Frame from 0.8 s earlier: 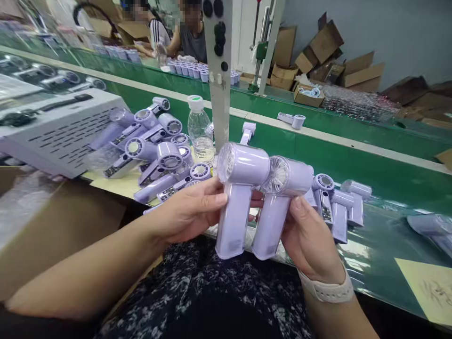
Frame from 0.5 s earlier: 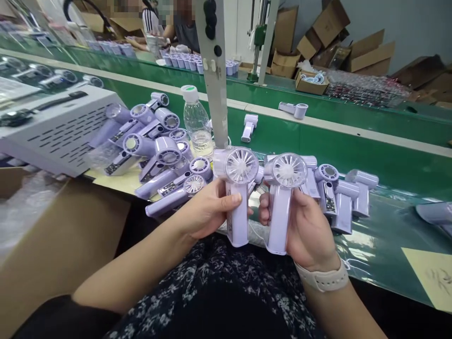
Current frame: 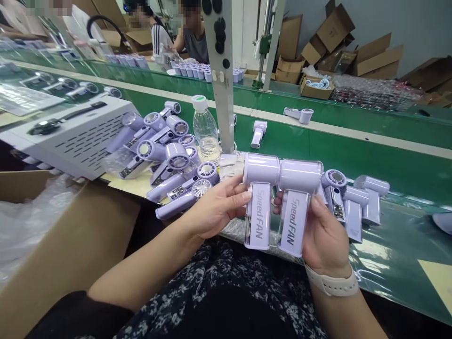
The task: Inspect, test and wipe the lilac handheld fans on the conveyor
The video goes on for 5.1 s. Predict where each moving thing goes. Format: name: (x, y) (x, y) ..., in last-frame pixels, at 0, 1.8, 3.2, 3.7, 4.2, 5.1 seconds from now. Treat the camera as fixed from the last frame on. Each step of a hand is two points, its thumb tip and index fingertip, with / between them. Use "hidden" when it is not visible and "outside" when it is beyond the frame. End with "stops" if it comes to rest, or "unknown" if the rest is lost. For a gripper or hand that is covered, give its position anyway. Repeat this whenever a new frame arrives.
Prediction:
lilac handheld fan: (260, 196) (242, 208) hidden hidden hidden hidden
lilac handheld fan: (258, 133) (258, 133) (258, 133) (240, 107) (106, 53) (221, 168)
lilac handheld fan: hidden (243, 125) (243, 125) (243, 125) (244, 138) (247, 163)
white charging cable: hidden hidden (284, 246) hidden hidden (253, 221)
left hand: (258, 194)/(264, 175) (261, 185)/(240, 151) unknown

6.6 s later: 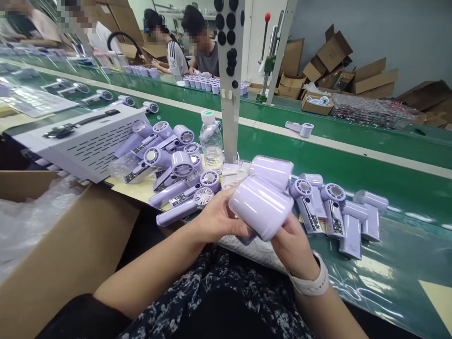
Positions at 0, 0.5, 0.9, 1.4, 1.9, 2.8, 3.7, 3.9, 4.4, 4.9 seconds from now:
lilac handheld fan: (238, 196) (240, 198) (240, 191) (240, 192) (242, 195) (237, 199) (251, 210) (254, 215) (243, 207) (236, 206)
lilac handheld fan: (272, 175) (293, 204) (285, 205) (287, 209) (287, 210) (291, 210) (294, 215) (292, 226) (283, 217) (284, 211)
right hand: (267, 217)/(264, 196) (280, 218)/(277, 209) (281, 220)/(274, 211) (279, 223)/(272, 215) (282, 216)/(274, 216) (289, 216)/(282, 218) (303, 219)/(283, 226) (307, 218)/(279, 215) (297, 217)/(281, 209) (294, 219)/(292, 201)

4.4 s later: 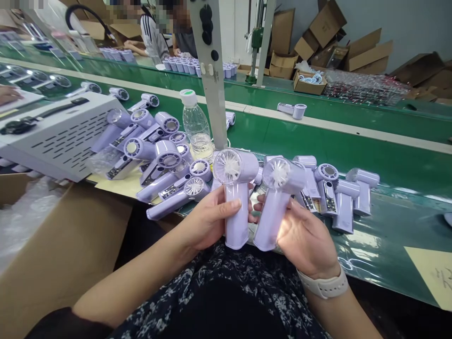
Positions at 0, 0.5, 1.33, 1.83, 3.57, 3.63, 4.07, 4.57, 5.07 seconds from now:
lilac handheld fan: (236, 193) (228, 192) (238, 191) (248, 196) (389, 217) (334, 206) (168, 219) (169, 203) (170, 189)
lilac handheld fan: (276, 199) (277, 193) (296, 208) (285, 205) hidden outside hidden hidden hidden
white wiping cloth: (222, 162) (222, 162) (222, 162) (222, 162) (222, 162) (222, 162) (221, 170) (171, 220) (158, 241)
left hand: (245, 201)/(250, 190) (231, 193)/(248, 190) (236, 195)/(247, 187) (248, 201)/(248, 178) (248, 212)/(257, 219) (255, 213)/(266, 206) (155, 184)/(184, 215) unknown
right hand: (289, 197)/(273, 191) (287, 200)/(284, 182) (313, 196)/(285, 204) (296, 192)/(289, 178) (366, 194)/(384, 186) (326, 194)/(336, 173) (233, 167)/(230, 168) (189, 210)/(184, 220) (173, 241)/(170, 246)

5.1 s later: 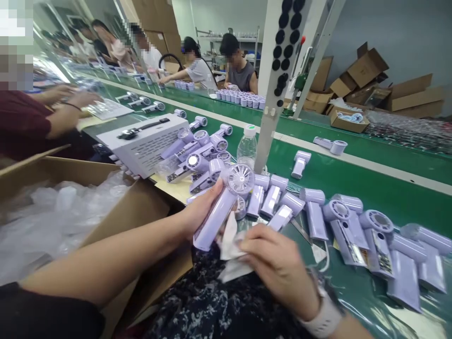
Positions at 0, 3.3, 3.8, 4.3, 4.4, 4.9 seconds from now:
lilac handheld fan: (226, 202) (271, 186) stops
lilac handheld fan: hidden hidden hidden (241, 207) (247, 202) (283, 186)
white wiping cloth: (234, 250) (249, 185) stops
bubble wrap bag: hidden (81, 204) (82, 188) (168, 234) (192, 241) (233, 242)
left hand: (227, 175)/(232, 208) (86, 209)/(80, 205) (80, 168)/(80, 170) (179, 196)/(178, 194) (197, 210)/(196, 211) (204, 253)/(225, 224)

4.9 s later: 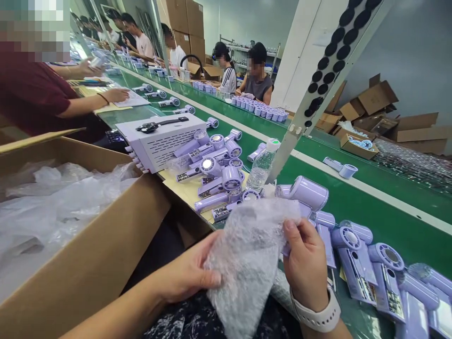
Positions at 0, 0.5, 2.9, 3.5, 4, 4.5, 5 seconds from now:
lilac handheld fan: (304, 207) (289, 241) (142, 242) (137, 258) hidden hidden hidden
bubble wrap bag: (247, 259) (210, 217) (141, 240) (135, 258) hidden hidden hidden
bubble wrap bag: hidden hidden hidden hidden (60, 201) (165, 246) (194, 255)
left hand: (222, 269)/(237, 237) (244, 247)/(245, 247) (141, 211)/(146, 204) (108, 228)/(125, 218) (77, 207)/(70, 210) unknown
right hand: (287, 219)/(280, 223) (294, 263)/(304, 230) (185, 251)/(187, 232) (141, 254)/(141, 254) (192, 255)/(189, 249) (190, 252)/(182, 228) (193, 242)/(199, 259)

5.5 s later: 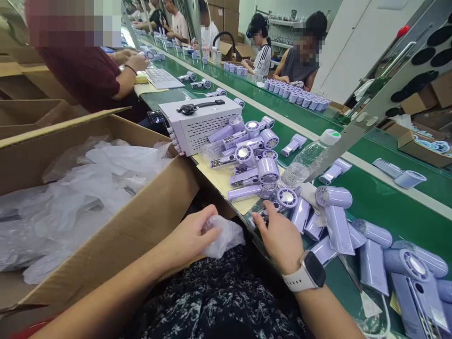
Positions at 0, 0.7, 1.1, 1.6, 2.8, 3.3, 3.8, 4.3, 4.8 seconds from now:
lilac handheld fan: (277, 202) (277, 258) (263, 252) (248, 235) hidden hidden hidden hidden hidden
lilac handheld fan: (261, 172) (261, 172) (261, 172) (261, 172) (260, 176) (280, 183) (301, 209) (327, 243) (363, 289)
bubble wrap bag: (223, 235) (250, 247) (227, 232) (220, 217) hidden hidden hidden hidden hidden
bubble wrap bag: hidden hidden hidden hidden hidden hidden (153, 156) (231, 213) (265, 230)
left hand: (218, 228)/(214, 231) (258, 220)/(256, 232) (244, 225)/(247, 204) (253, 251)/(280, 244) (153, 213)/(172, 204) (160, 158)/(155, 151) (161, 143)/(156, 142) (240, 187)/(226, 200) (295, 251)/(303, 245)
right hand: (255, 213)/(262, 205) (284, 282)/(283, 255) (275, 277)/(269, 252) (268, 272)/(258, 249) (237, 181)/(248, 173) (263, 183)/(271, 180) unknown

